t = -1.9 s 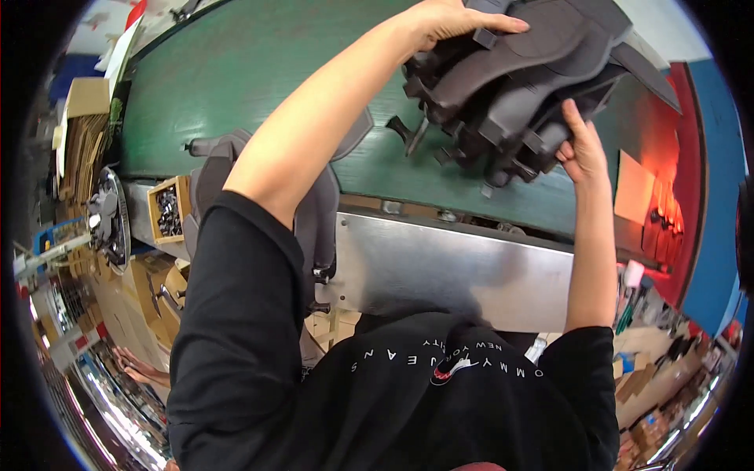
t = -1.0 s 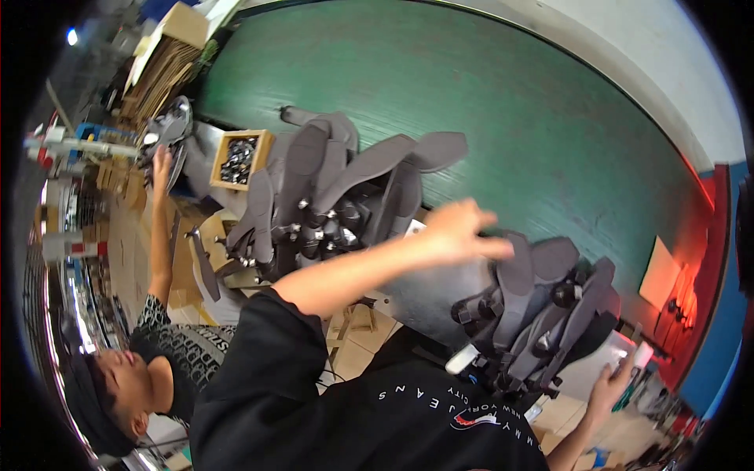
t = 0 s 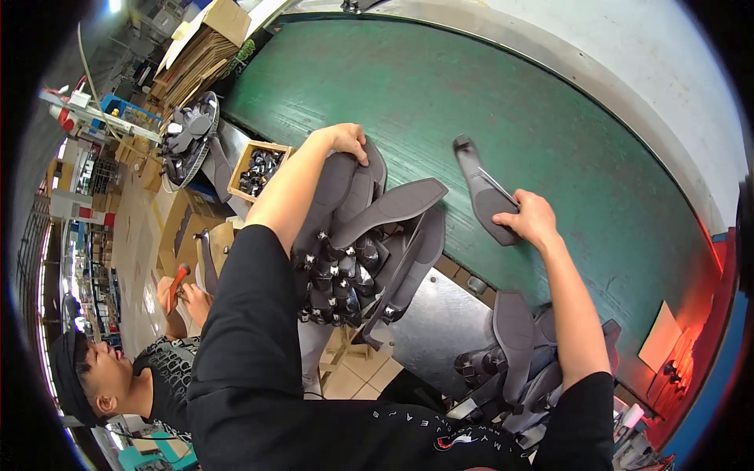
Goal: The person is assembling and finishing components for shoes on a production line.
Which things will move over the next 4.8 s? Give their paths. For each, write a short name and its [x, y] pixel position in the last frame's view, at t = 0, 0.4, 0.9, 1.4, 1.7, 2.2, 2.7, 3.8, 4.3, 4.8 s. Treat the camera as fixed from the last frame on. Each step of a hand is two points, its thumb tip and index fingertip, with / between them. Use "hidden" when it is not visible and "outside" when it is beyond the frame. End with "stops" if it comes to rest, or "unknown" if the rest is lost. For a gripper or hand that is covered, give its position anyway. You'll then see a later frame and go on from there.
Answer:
grey heeled sole: [487, 197] [538, 242] [657, 317] [605, 412] [560, 380] [505, 406] [497, 402] outside outside outside
grey heeled sole: [368, 155] [365, 162] [407, 78] [513, 243] [554, 351] [492, 373] [481, 347] stops
thin blade with wooden handle: [504, 192] [569, 237] [684, 337] [629, 314] [591, 299] [551, 330] [525, 325] outside hidden hidden
left hand: [363, 166]/[362, 145] [356, 170]/[354, 143] [372, 46]/[376, 33] unknown
right hand: [499, 221]/[516, 204] [556, 263]/[570, 263] [659, 359]/[673, 338] [641, 372]/[640, 363] [586, 345]/[601, 327] [556, 368]/[562, 349] [530, 360]/[532, 341] outside outside outside

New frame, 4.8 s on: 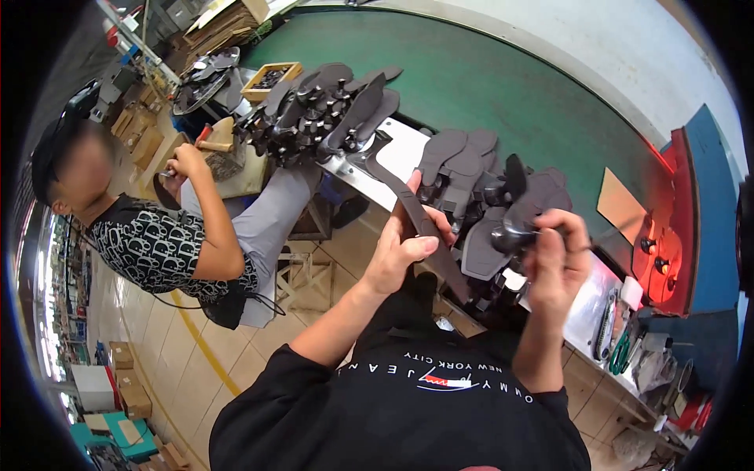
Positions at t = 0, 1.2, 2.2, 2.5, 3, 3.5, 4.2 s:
grey heeled sole: [565, 239] [534, 236] stops
grey heeled sole: [418, 218] [416, 259] [434, 304] [433, 307] [427, 297] [406, 275] [385, 317]
thin blade with wooden handle: hidden [497, 198] [475, 200] [471, 203] [598, 256] [560, 290] [560, 290]
metal utility knife with black grip: [604, 324] [604, 324] [604, 324] [604, 324] [604, 324] [604, 324] [461, 297]
left hand: [429, 235]/[421, 179] [394, 222]/[471, 234] [450, 214]/[466, 203] [451, 219]/[466, 209] [427, 181]/[463, 187] [430, 172]/[462, 217] [414, 228]/[437, 285]
right hand: [538, 228]/[537, 220] [475, 219]/[487, 188] [453, 225]/[452, 233] [453, 226]/[449, 229] [593, 268]/[595, 255] [601, 316]/[615, 307] [460, 313]/[462, 272]

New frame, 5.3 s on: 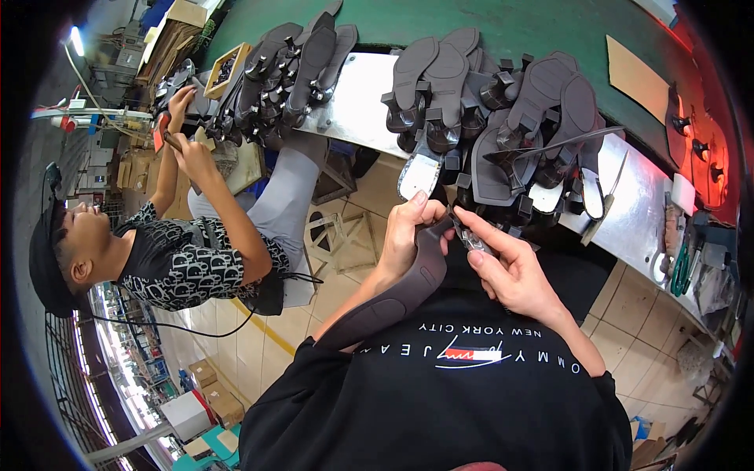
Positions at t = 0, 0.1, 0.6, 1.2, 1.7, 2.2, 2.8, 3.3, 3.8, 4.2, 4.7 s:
grey heeled sole: [411, 71] [411, 71] [411, 71] [411, 71] [411, 71] [388, 71] [271, 202] [285, 40] [307, 51] stops
grey heeled sole: [392, 294] [393, 292] [379, 286] [380, 261] [239, 76] [238, 87] [238, 87] hidden hidden hidden hidden
grey heeled sole: [444, 85] [444, 85] [444, 85] [444, 85] [444, 85] [444, 85] [444, 85] [444, 85] [444, 85] [405, 38] [400, 234]
metal utility knife with black grip: [471, 240] [471, 242] [472, 244] [584, 220] [645, 205] [640, 204] [585, 196] [594, 191] [634, 222] [640, 224] [631, 219]
left hand: [414, 192]/[448, 233] [416, 195]/[448, 236] [421, 198]/[448, 233] [439, 129]/[444, 158] [252, 98]/[240, 101] [377, 105]/[366, 101] [297, 163]/[315, 146] [221, 109]/[225, 99] [430, 127]/[396, 100] [353, 103]/[339, 83] [318, 147]/[347, 113]
right hand: [475, 256]/[461, 210] [475, 258]/[462, 213] [470, 256]/[460, 213] [549, 242]/[549, 210] [643, 205]/[660, 176] [639, 201]/[656, 173] [588, 192]/[599, 132] [591, 201]/[605, 145] [637, 203]/[652, 167] [646, 206]/[660, 174] [640, 192]/[650, 159]

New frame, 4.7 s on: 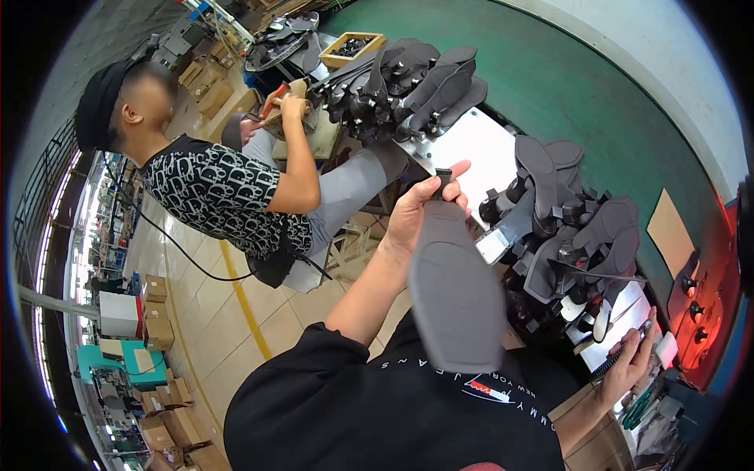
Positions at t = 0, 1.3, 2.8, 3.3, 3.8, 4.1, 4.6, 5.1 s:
grey heeled sole: [454, 283] [438, 64] [417, 73] [417, 73] hidden hidden hidden hidden
grey heeled sole: [538, 174] [538, 174] [468, 144] [417, 287] [404, 338] [411, 343] [413, 343] [419, 343]
metal utility knife with black grip: [622, 351] [634, 367] [634, 357] [626, 362] [487, 292] [479, 287] [481, 285] [478, 280]
left hand: [434, 178]/[466, 163] [397, 68]/[399, 62] [379, 133]/[388, 113] [426, 172]/[448, 152] [429, 212]/[478, 250] [435, 219]/[472, 252] [446, 225]/[473, 250] [442, 224]/[471, 248]
right hand: [638, 333]/[656, 313] [648, 351]/[666, 335] [648, 343]/[666, 326] [644, 349]/[661, 329] [486, 305]/[491, 261] [474, 300]/[479, 264] stops

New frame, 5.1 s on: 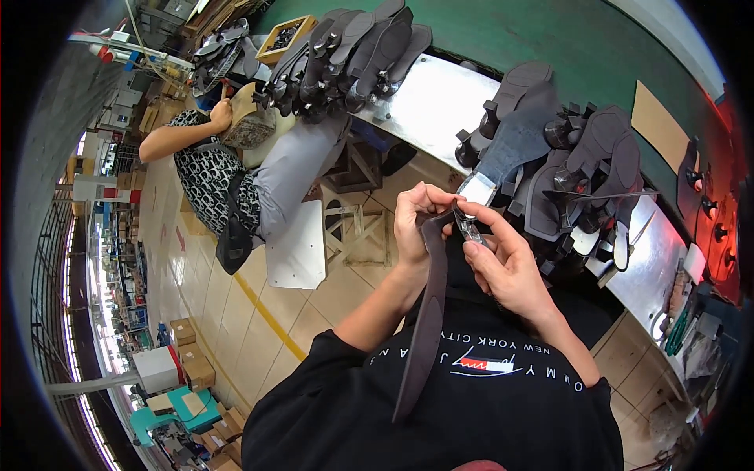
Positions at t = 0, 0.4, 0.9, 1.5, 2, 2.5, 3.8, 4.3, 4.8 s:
grey heeled sole: [598, 194] [598, 194] [598, 194] [598, 194] [598, 194] [598, 194] [568, 160] [570, 152] [550, 162]
grey heeled sole: [426, 316] [419, 318] [405, 319] [406, 322] [341, 210] [320, 47] hidden hidden hidden
metal utility knife with black grip: [471, 232] [471, 232] [473, 236] [467, 230] [553, 243] [642, 295] [653, 266] stops
tan cardboard sheet: [660, 125] [660, 125] [660, 125] [660, 125] [660, 125] [660, 125] [679, 117] hidden hidden
left hand: [412, 182]/[451, 199] [409, 179]/[444, 199] [420, 187]/[450, 200] [423, 191]/[453, 200] [426, 149]/[451, 162] [327, 50]/[321, 54] [439, 138]/[468, 150] [454, 139]/[481, 149] [449, 146]/[471, 155]
right hand: [468, 251]/[463, 213] [470, 250]/[462, 210] [472, 250]/[467, 206] [476, 245]/[468, 212] [546, 261]/[558, 219] [658, 270]/[668, 241] [661, 137]/[664, 104] unknown

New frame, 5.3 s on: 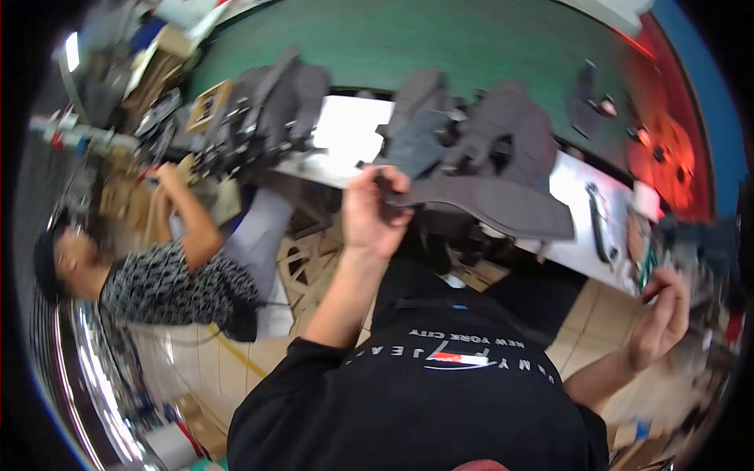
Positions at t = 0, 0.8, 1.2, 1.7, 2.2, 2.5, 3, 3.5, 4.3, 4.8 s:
grey heeled sole: [483, 200] [391, 309] [386, 307] [285, 258] [343, 301] [382, 318] [381, 318] [365, 329] [344, 336] [327, 338]
metal utility knife with black grip: [598, 224] [598, 224] [598, 224] [595, 198] [482, 253] [400, 240] [398, 238] [399, 240] [401, 245] [403, 249]
left hand: [363, 166]/[387, 176] [351, 191]/[375, 207] [325, 210]/[350, 204] [316, 165]/[357, 161] [337, 185]/[388, 205] [338, 200]/[380, 215] [340, 203]/[382, 218] [347, 215]/[379, 223] [346, 217]/[385, 213] [346, 216]/[389, 217]
right hand: [664, 295]/[655, 277] [578, 198]/[588, 182] [557, 199]/[572, 180] [592, 202]/[602, 184] [479, 238]/[467, 190] [400, 252]/[389, 209] [398, 250]/[387, 209] [397, 252]/[385, 213] [400, 262]/[383, 221] [405, 266]/[385, 225]

